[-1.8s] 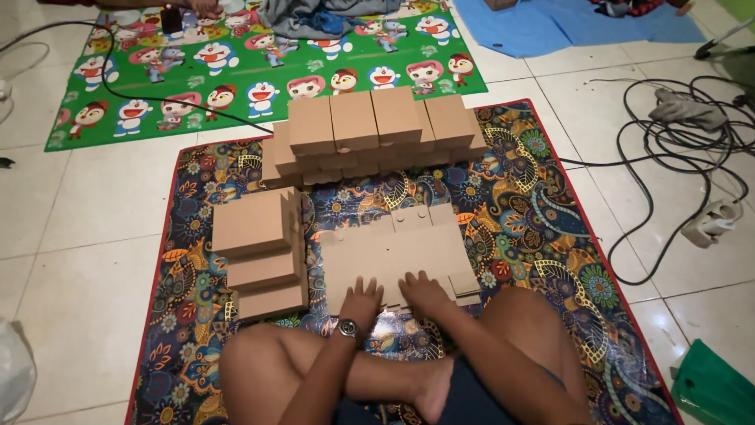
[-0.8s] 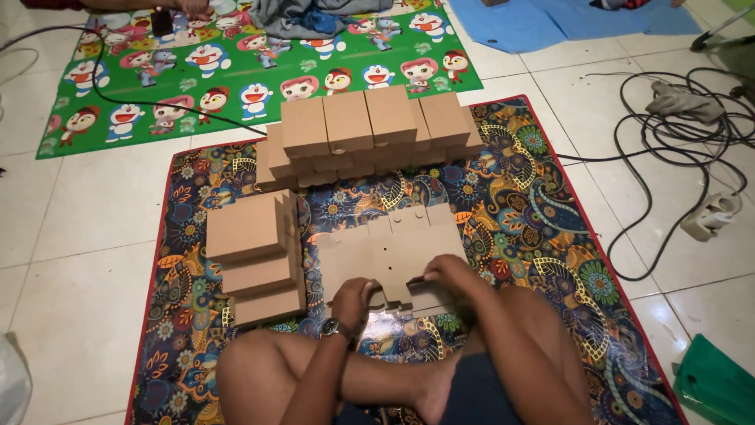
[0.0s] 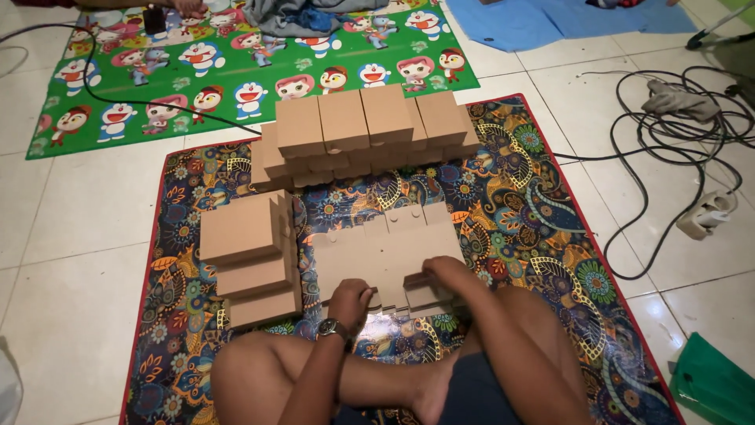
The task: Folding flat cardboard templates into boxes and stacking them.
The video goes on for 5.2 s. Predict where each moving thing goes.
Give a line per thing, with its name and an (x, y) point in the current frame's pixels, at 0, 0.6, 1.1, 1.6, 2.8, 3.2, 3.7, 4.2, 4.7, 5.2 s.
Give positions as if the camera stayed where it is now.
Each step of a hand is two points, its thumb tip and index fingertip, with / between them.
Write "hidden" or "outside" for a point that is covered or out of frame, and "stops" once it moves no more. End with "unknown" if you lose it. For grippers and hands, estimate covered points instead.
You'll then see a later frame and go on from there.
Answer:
flat brown cardboard box template: (383, 261) (382, 262) (387, 235) (390, 262) (378, 250) stops
left hand: (372, 291)/(370, 294) (371, 298)/(367, 300) (358, 274)/(348, 267) (351, 296)/(350, 291) (346, 302)/(335, 287) (363, 291)/(358, 278) (390, 310)/(383, 283) (400, 312)/(389, 286) stops
right hand: (429, 280)/(424, 276) (418, 274)/(415, 267) (439, 257)/(429, 243) (436, 281)/(426, 269) (426, 291)/(443, 277) (408, 285)/(406, 278) (399, 304)/(391, 291) (404, 263)/(407, 258) (398, 290)/(424, 295) (418, 324)/(425, 314)

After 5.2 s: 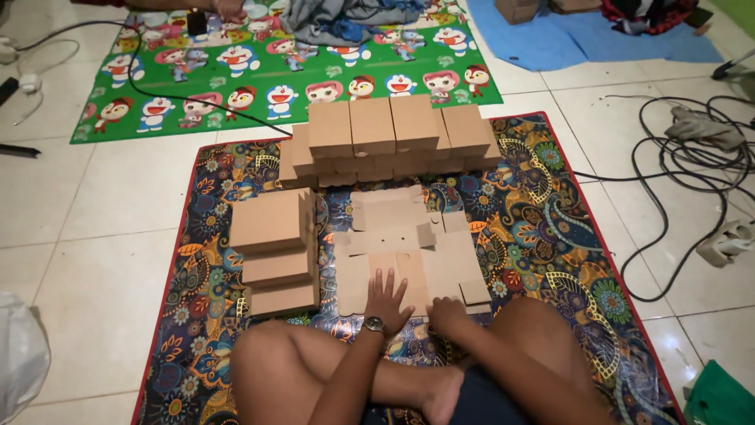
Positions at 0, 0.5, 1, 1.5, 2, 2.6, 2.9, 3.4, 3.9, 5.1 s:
flat brown cardboard box template: (395, 246) (397, 245) (397, 243) (398, 243) (397, 242) (397, 243) (397, 243) (389, 264) (395, 264) (400, 307)
left hand: (414, 308)/(405, 281) (397, 295)/(398, 270) (390, 306)/(390, 279) (394, 303)/(381, 259) (391, 304)/(379, 278) (383, 327)/(379, 303) (387, 338)/(379, 326) (379, 292)/(348, 279) (387, 270)/(378, 266) (368, 268)/(371, 266)
right hand: (430, 323)/(438, 314) (417, 308)/(401, 276) (412, 300)/(401, 267) (400, 310)/(397, 276) (399, 310)/(397, 276) (398, 312)/(396, 276) (399, 311)/(396, 275) (428, 263)/(439, 251) (416, 282)/(412, 268) (424, 270)/(416, 258)

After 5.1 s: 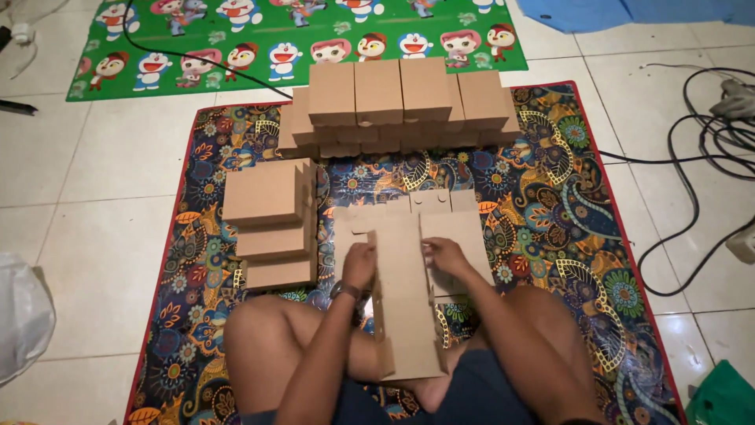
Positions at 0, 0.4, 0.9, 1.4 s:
flat brown cardboard box template: (403, 290) (407, 304) (406, 308) (410, 302)
left hand: (372, 250)/(375, 247) (377, 277)/(381, 263) (373, 267)/(352, 242) (379, 251)/(374, 236)
right hand: (430, 254)/(422, 241) (418, 262)/(417, 261) (428, 276)/(422, 256) (414, 256)/(421, 229)

